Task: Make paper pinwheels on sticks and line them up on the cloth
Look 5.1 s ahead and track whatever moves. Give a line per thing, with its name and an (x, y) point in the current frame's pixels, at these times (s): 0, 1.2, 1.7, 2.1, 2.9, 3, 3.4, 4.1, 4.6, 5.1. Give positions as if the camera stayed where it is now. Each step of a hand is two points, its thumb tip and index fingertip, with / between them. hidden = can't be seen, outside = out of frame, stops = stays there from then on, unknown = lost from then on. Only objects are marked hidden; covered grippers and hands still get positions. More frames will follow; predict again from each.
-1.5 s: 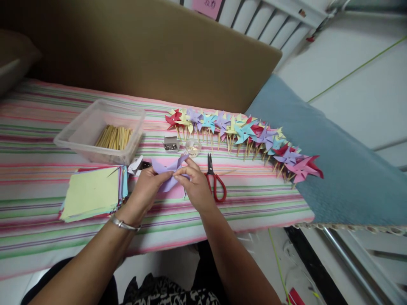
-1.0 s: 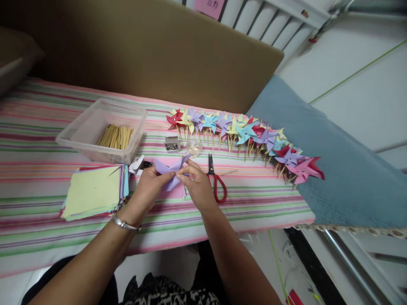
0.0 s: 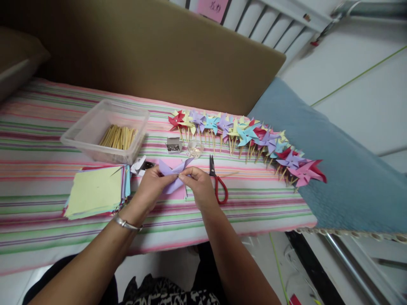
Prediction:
purple paper pinwheel: (174, 174) (175, 174) (174, 175) (174, 176) (114, 227) (107, 241) (101, 264) (90, 251) (81, 280) hidden
left hand: (180, 174)/(178, 169) (182, 176)/(180, 171) (182, 176)/(180, 170) (181, 175)/(178, 173) (118, 225)/(121, 221) (109, 243)/(116, 231) (102, 262)/(109, 252) (91, 245)/(98, 239) (92, 276)/(97, 262) unknown
right hand: (179, 176)/(182, 176) (182, 175)/(185, 176) (182, 175)/(184, 175) (182, 177)/(181, 172) (186, 210)/(188, 203) (177, 208)/(179, 202) (112, 140)/(107, 143) (93, 137)/(95, 140) (124, 193)/(123, 176) unknown

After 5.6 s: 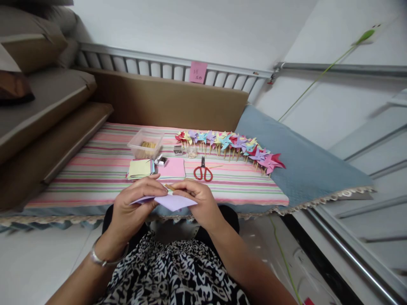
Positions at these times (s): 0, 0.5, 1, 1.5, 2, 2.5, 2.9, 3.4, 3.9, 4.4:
purple paper pinwheel: (167, 202) (162, 205) (161, 205) (159, 204) (158, 204) (158, 203) (159, 201) (142, 184) (138, 176) (135, 175)
wooden stick: (174, 189) (169, 192) (169, 192) (167, 193) (165, 194) (163, 194) (164, 192) (171, 191) (175, 186) (174, 182)
left hand: (162, 197)/(167, 196) (158, 199)/(160, 197) (158, 199)/(161, 198) (156, 198)/(160, 198) (156, 200)/(158, 199) (156, 200)/(155, 200) (157, 198)/(155, 199) (144, 183)/(137, 186) (143, 176)/(138, 174) (139, 175)/(134, 175)
right hand: (171, 191)/(168, 189) (167, 194)/(164, 192) (167, 195)/(163, 192) (166, 196)/(162, 193) (166, 197)/(161, 195) (165, 197)/(159, 195) (166, 195)/(161, 197) (178, 193)/(173, 189) (193, 182)/(184, 183) (187, 190)/(186, 182)

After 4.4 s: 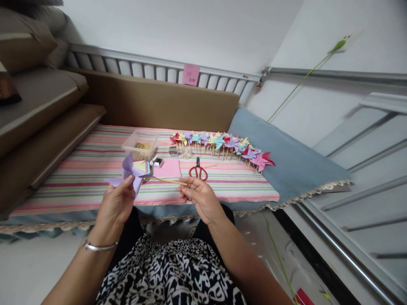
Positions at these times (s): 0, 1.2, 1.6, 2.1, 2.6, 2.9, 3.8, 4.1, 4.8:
purple paper pinwheel: (130, 175) (149, 182) (163, 204) (165, 199) (160, 199) stops
wooden stick: (169, 181) (186, 177) (180, 179) (170, 190) (166, 189) stops
left hand: (135, 175)/(129, 176) (151, 184)/(150, 177) (164, 202)/(163, 202) (161, 196)/(162, 196) (158, 195)/(159, 193) stops
right hand: (182, 189)/(182, 181) (183, 177)/(179, 176) (179, 184)/(174, 178) (172, 192)/(167, 194) (170, 193)/(166, 192) stops

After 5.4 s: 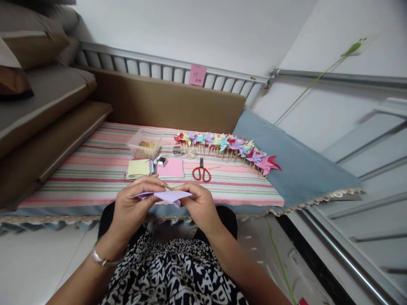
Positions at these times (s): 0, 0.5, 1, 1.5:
right hand: (174, 192)/(172, 193) (175, 192)/(173, 195) (177, 194)/(176, 203) (178, 193)/(174, 200)

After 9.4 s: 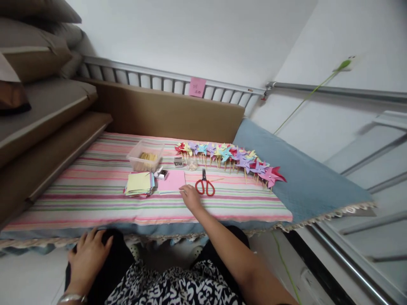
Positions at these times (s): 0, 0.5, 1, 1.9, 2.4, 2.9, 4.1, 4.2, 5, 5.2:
yellow paper square: (139, 182) (139, 182) (137, 182) (138, 190) (138, 202) (145, 205) (145, 194) (146, 194) (153, 199) (153, 199)
red-handled scissors: (205, 183) (205, 183) (205, 183) (205, 183) (205, 183) (204, 181) (186, 257) (187, 258) (190, 253) (190, 253)
left hand: (110, 235)/(106, 230) (99, 229)/(97, 231) (93, 233)/(93, 234) (137, 197)/(143, 194) (140, 203)/(137, 193) (145, 206)/(142, 196) (147, 196)/(146, 187) (148, 197)/(147, 188) (154, 201)/(153, 191) (154, 201)/(154, 191)
right hand: (182, 192)/(178, 190) (142, 191)/(140, 184) (139, 190)/(138, 185) (147, 192)/(144, 191) (190, 193)/(189, 189) (202, 187)/(205, 181) (173, 265)/(169, 254) (173, 265)/(169, 254) (175, 261)/(172, 248) (175, 262)/(173, 250)

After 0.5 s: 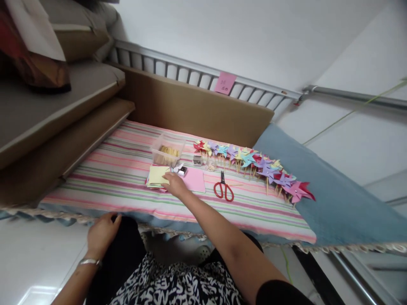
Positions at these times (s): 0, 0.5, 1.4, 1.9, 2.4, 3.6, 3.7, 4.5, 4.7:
yellow paper square: (158, 175) (158, 175) (163, 184) (163, 196) (170, 201) (178, 193) (179, 193) (188, 199) (188, 200)
red-handled scissors: (223, 187) (223, 187) (223, 187) (223, 187) (223, 183) (214, 264) (215, 265) (220, 261) (220, 262)
left hand: (120, 215)/(117, 216) (115, 217)/(113, 218) (166, 193)/(169, 190) (165, 198)/(162, 188) (171, 203)/(168, 191) (182, 196)/(179, 185) (183, 197)/(180, 186) (192, 204)/(188, 192) (192, 203)/(189, 192)
right hand: (163, 184)/(161, 178) (159, 183)/(158, 178) (172, 188)/(168, 186) (211, 195)/(209, 191) (221, 190)/(224, 184) (204, 272)/(197, 258) (205, 272)/(198, 258) (209, 269)/(202, 254) (209, 271)/(203, 256)

